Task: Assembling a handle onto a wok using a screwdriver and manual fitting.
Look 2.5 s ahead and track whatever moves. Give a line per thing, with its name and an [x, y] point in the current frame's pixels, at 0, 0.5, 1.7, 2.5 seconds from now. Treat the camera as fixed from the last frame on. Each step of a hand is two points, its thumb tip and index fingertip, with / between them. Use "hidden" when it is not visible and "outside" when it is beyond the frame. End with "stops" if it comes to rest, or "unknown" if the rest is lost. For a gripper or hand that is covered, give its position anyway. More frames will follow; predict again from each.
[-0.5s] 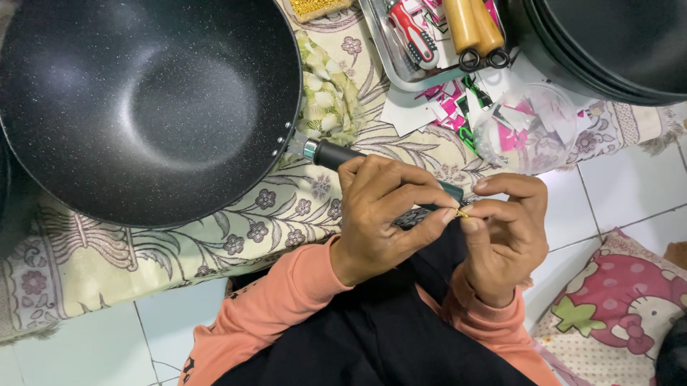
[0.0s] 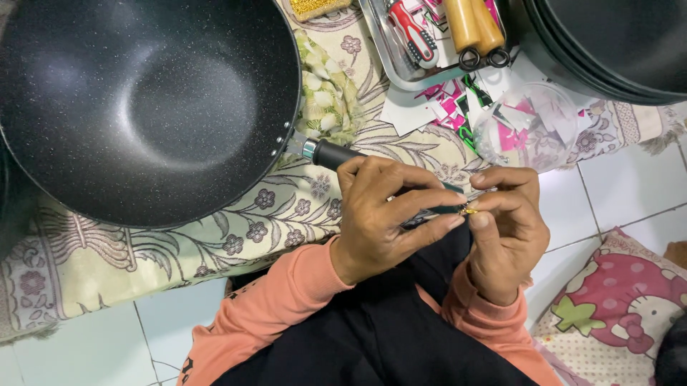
left hand: [462, 216]/[461, 200] [459, 210]/[457, 205] [458, 212]/[457, 207] [442, 220]/[438, 184]
right hand: [473, 211]/[472, 208] [473, 208]/[472, 204] [470, 210]/[471, 208] [500, 205]/[476, 197]

